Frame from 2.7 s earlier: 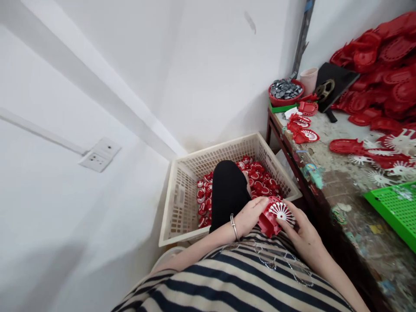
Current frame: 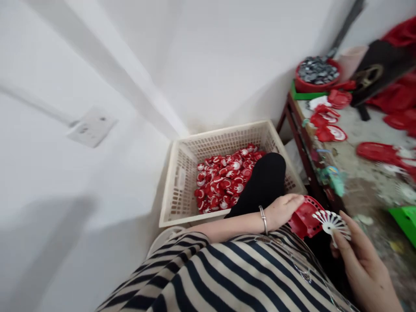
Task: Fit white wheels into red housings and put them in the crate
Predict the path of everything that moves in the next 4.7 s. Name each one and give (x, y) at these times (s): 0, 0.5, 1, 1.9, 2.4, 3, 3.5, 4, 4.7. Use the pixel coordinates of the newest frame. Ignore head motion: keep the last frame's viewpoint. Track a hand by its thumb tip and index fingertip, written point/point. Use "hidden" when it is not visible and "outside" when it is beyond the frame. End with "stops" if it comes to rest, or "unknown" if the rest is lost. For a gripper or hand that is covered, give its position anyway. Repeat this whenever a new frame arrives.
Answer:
red plastic housing: (307, 218) (320, 218) (316, 215) (310, 210) (323, 186) (340, 190) (336, 186) (340, 187) (332, 192)
white fan-shaped wheel: (332, 224) (338, 221) (341, 228) (324, 211) (331, 183) (344, 184) (338, 182) (343, 184) (334, 187)
left hand: (304, 196)/(307, 204) (316, 194)/(323, 208) unknown
right hand: (332, 232)/(336, 213) (348, 230)/(346, 214) (348, 237)/(345, 221) (331, 215)/(330, 207) (338, 186)/(334, 177) (355, 189)/(349, 179) (339, 187)/(353, 175) (350, 187)/(344, 181) (391, 175)/(386, 173)

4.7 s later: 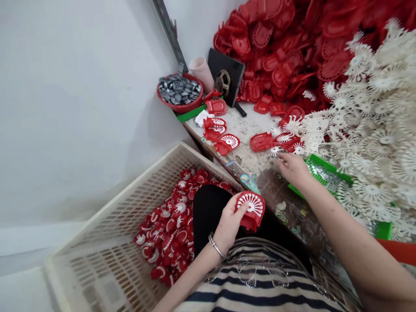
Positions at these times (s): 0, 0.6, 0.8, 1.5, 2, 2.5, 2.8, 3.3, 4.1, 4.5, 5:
red plastic housing: (250, 211) (242, 213) (244, 212) (253, 203) (259, 211) (258, 211) (257, 211) (260, 213) (259, 217) stops
white fan-shaped wheel: (250, 204) (243, 205) (244, 204) (253, 197) (258, 202) (257, 200) (256, 199) (260, 203) (260, 207) stops
small white pronged wheel: (276, 152) (279, 138) (290, 135) (259, 197) (265, 207) (262, 206) (259, 204) (263, 208) (261, 212) stops
left hand: (247, 202)/(247, 194) (240, 203)/(242, 196) (242, 201)/(243, 195) (256, 200)/(254, 190) (262, 204)/(260, 195) unknown
right hand: (278, 161)/(276, 157) (283, 143)/(279, 145) (296, 141)/(291, 142) (263, 201)/(255, 181) (261, 203)/(268, 200) (258, 201)/(265, 194) (259, 212)/(257, 200) (267, 222)/(262, 196) (264, 221)/(263, 200) (261, 223)/(265, 203) (260, 221)/(264, 202)

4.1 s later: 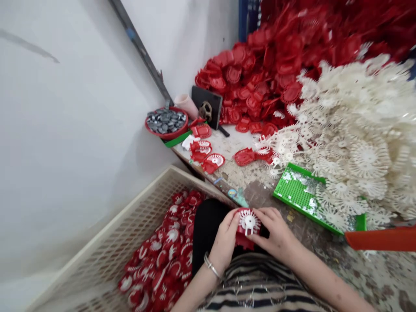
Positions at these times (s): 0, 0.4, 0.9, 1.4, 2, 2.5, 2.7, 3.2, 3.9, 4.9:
white fan-shaped wheel: (247, 218) (247, 220) (247, 219) (246, 221) (244, 220) (245, 222) (245, 225) (241, 225) stops
left hand: (240, 212)/(244, 209) (241, 214)/(244, 213) (240, 213)/(244, 213) (240, 214)/(245, 215) (239, 214)/(243, 214) (240, 217)/(245, 215) (240, 218)/(245, 216) (236, 218)/(241, 218) (240, 222)/(239, 215) (241, 223)/(241, 217)
right hand: (252, 232)/(249, 211) (250, 234)/(251, 213) (248, 233)/(250, 212) (247, 234)/(248, 214) (249, 233)/(248, 216) (246, 236)/(246, 216) (246, 240)/(245, 218) (244, 235)/(250, 213) (242, 238)/(242, 214) (242, 243)/(245, 214)

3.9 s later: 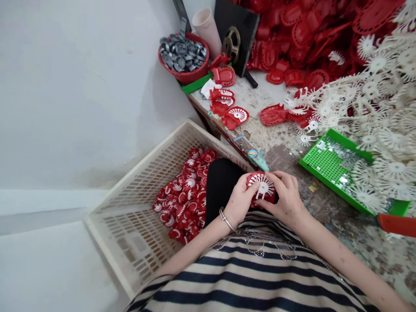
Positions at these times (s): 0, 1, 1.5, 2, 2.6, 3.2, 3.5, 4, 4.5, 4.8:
red plastic housing: (261, 189) (262, 191) (268, 191) (269, 194) (274, 196) (269, 196) (276, 201) (281, 205) (329, 208) (346, 212)
white fan-shaped wheel: (259, 182) (261, 184) (268, 185) (270, 189) (275, 190) (270, 190) (277, 196) (282, 201) (331, 205) (347, 209)
small white pronged wheel: (264, 187) (264, 189) (268, 190) (269, 194) (274, 195) (269, 194) (276, 200) (281, 205) (328, 208) (344, 211)
orange electric screwdriver: (398, 225) (398, 225) (398, 225) outside outside (393, 149) (386, 145) (379, 145) outside outside
left hand: (259, 182)/(258, 176) (261, 183)/(260, 177) (267, 184)/(266, 177) (269, 186)/(266, 178) (278, 188)/(271, 182) (270, 188)/(265, 179) (277, 193)/(275, 187) (285, 197)/(281, 191) (328, 204)/(339, 199) (346, 207)/(360, 202)

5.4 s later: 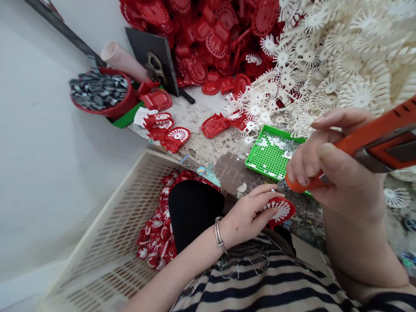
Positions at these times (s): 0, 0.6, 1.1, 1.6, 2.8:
red plastic housing: (278, 211) (278, 214) (265, 204) (269, 207) (266, 208)
white fan-shaped wheel: (280, 208) (279, 212) (265, 194) (268, 197) (266, 199)
small white pronged wheel: (278, 211) (277, 214) (264, 200) (267, 203) (264, 205)
orange electric screwdriver: (361, 147) (352, 155) (341, 169) (326, 171) (305, 175)
left hand: (276, 210)/(287, 199) (275, 212)/(287, 201) (265, 192)/(266, 185) (271, 193)/(272, 190) (270, 193)/(270, 194)
right hand: (308, 149)/(323, 127) (302, 155)/(320, 131) (318, 162)/(319, 137) (299, 163)/(306, 141) (287, 167)/(297, 145)

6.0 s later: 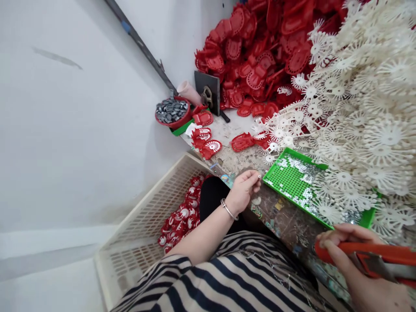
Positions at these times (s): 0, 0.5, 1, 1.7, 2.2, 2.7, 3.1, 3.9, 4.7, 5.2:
orange electric screwdriver: (370, 258) (388, 265) (374, 267) stops
red plastic housing: (242, 142) (242, 142) (242, 142) (242, 142) (242, 142) (242, 142) (242, 142) (242, 142) (253, 132) (234, 209)
small silver screw: (259, 176) (264, 211) (247, 231) (235, 216) (230, 206) (252, 191) (284, 172) hidden hidden hidden
left hand: (262, 174)/(259, 179) (269, 211)/(264, 215) (248, 231)/(248, 235) (236, 210)/(238, 219) (229, 204)/(232, 213) (228, 205)/(234, 209) (213, 203)/(217, 202) (220, 207)/(225, 208) (220, 210)/(225, 211) (220, 227)/(233, 204)
right hand: (325, 239)/(337, 228) (345, 251)/(362, 238) (266, 292)/(263, 280) (236, 217)/(234, 217) (231, 209)/(230, 211) (252, 193)/(252, 195) (283, 173)/(283, 175) (255, 155)/(257, 154) (250, 136)/(249, 143) (227, 225)/(225, 216)

